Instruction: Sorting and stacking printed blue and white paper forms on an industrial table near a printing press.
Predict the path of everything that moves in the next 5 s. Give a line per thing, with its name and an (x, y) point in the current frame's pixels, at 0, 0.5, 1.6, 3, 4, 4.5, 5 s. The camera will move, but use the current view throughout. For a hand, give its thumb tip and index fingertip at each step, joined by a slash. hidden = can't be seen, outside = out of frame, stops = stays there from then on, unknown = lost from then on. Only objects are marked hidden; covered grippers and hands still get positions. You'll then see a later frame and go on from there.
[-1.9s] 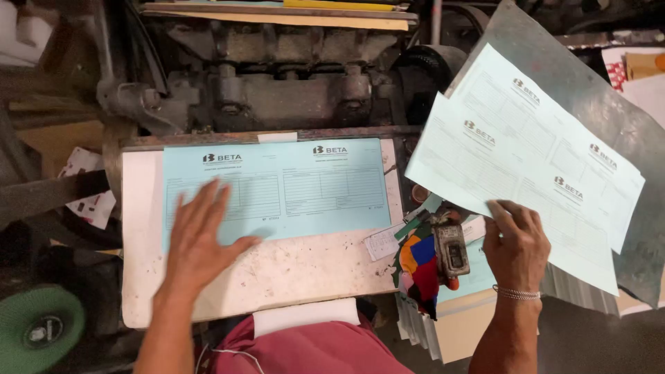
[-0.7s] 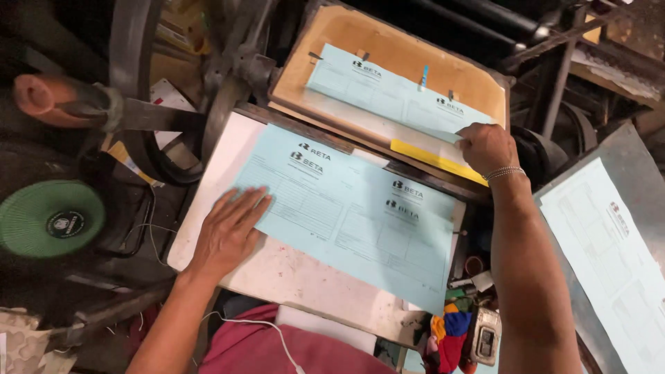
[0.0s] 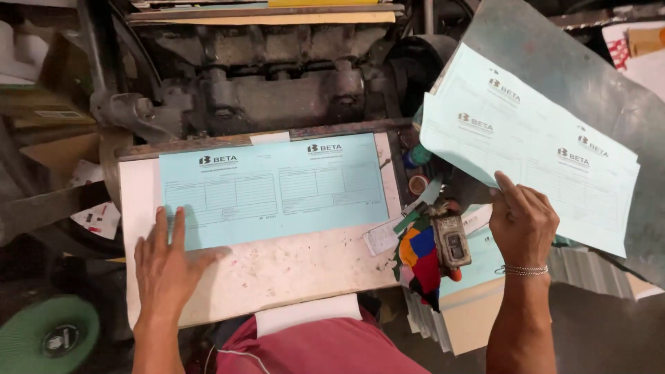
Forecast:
blue printed form sheet: (267, 56) (267, 56) (260, 194) (255, 219) hidden hidden hidden
blue printed form sheet: (528, 171) (424, 167) hidden (246, 143) (247, 200) stops
blue printed form sheet: (545, 116) (545, 116) (545, 116) (299, 83) (276, 59) (264, 47) (261, 146)
blue printed form sheet: hidden hidden hidden (510, 171) (502, 154) (423, 142) (301, 71)
left hand: (225, 255)/(178, 211) (325, 157)/(334, 157) (206, 268)/(167, 228) (173, 173)/(191, 156) (231, 230)/(186, 188) (288, 129)/(295, 123) (170, 180)/(189, 161)
right hand: (495, 190)/(498, 180) (481, 224)/(476, 217) (401, 121)/(403, 99) (382, 110)/(381, 104) (473, 177)/(476, 155) (480, 219)/(478, 216) (378, 96)/(378, 92)

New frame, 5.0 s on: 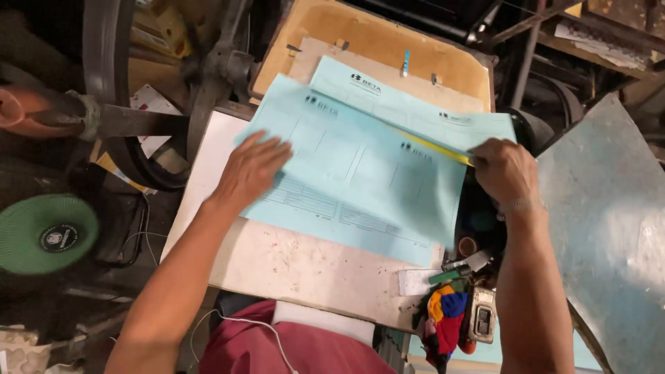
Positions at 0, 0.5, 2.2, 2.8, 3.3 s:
blue printed form sheet: (353, 161) (341, 196) (346, 190) stops
blue printed form sheet: (414, 109) hidden (264, 200) stops
left hand: (266, 161)/(289, 150) (269, 243)/(249, 189) unknown
right hand: (476, 156)/(477, 152) (441, 189)/(441, 166) (384, 312)/(378, 312) (393, 301)/(387, 311) (401, 300)/(393, 307)

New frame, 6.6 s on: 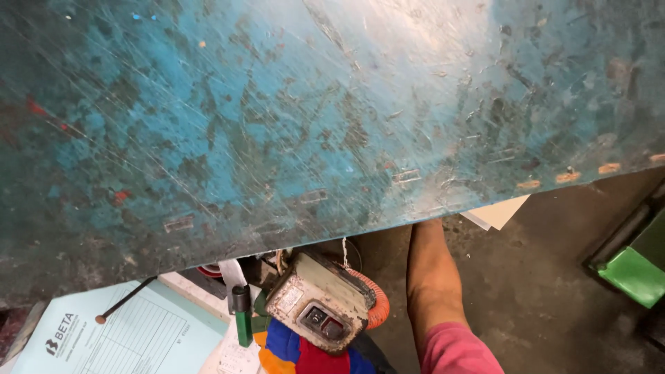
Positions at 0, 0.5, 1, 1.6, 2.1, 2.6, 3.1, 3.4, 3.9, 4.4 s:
stack of blue printed forms: hidden (442, 176) (496, 271) outside hidden (221, 132) (256, 68) outside outside outside
right hand: (439, 172)/(435, 171) (452, 165)/(452, 165) (528, 279)/(528, 248) outside outside/(513, 278) (471, 246)/(470, 192) (451, 33)/(482, 41) outside outside (578, 20)/outside

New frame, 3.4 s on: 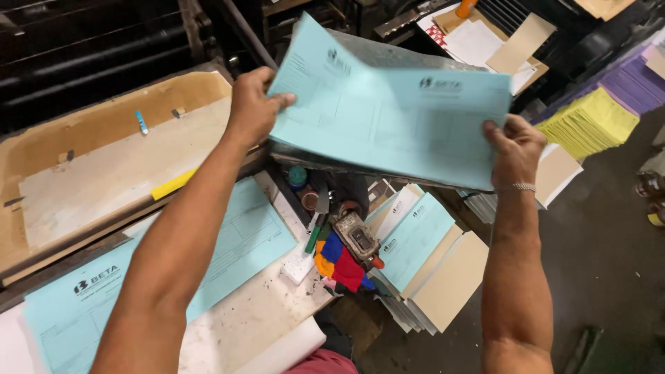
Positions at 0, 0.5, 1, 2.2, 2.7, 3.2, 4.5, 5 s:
stack of blue printed forms: (387, 116) (400, 120) (397, 122) (359, 155) (373, 152) (368, 153) (370, 153) (407, 143)
left hand: (289, 99)/(284, 86) (313, 103)/(298, 76) (302, 118)/(291, 84) (290, 116)/(297, 105) (331, 53)/(342, 59) (326, 88)/(318, 66) (310, 213)/(310, 202) (312, 209)/(282, 183)
right hand: (480, 128)/(482, 122) (504, 140)/(516, 129) (488, 150)/(503, 128) (457, 168)/(454, 145) (466, 163)/(472, 149) (466, 155)/(470, 144) (479, 163)/(454, 139) unknown

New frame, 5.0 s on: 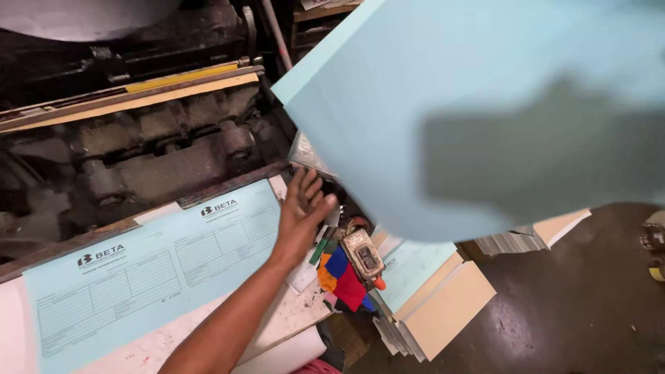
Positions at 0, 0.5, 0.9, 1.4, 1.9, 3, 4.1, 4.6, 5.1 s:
stack of blue printed forms: (435, 154) (493, 149) (405, 147) (406, 149) (396, 156) (394, 149) (404, 161) (401, 165) (407, 141)
left hand: (329, 199)/(305, 168) (347, 115)/(337, 88) (347, 102)/(340, 84) (346, 99)/(348, 84) (337, 112)/(335, 101) (340, 106)/(337, 93) (390, 103)/(383, 81) (380, 98)/(367, 66) (348, 100)/(349, 84)

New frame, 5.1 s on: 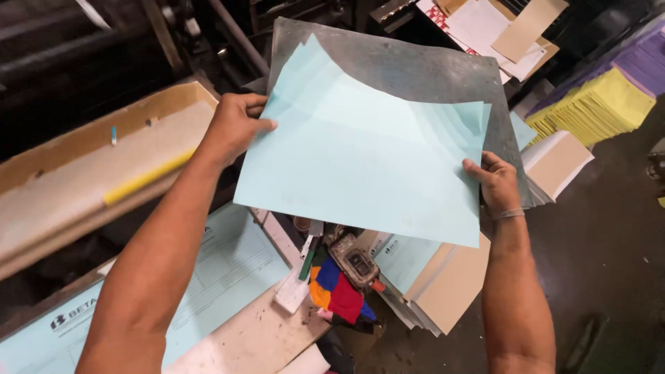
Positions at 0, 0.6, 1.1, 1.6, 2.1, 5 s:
stack of blue printed forms: (364, 154) (364, 96) (366, 122) (362, 117) (367, 114) (398, 162)
left hand: (282, 125)/(281, 105) (260, 94)/(256, 74) (276, 121)/(264, 93) (278, 116)/(266, 93) (279, 103)/(269, 78) unknown
right hand: (464, 163)/(465, 154) (518, 144)/(520, 136) (485, 160)/(495, 144) (476, 168)/(487, 156) (468, 149)/(469, 132) (482, 359)/(481, 346)

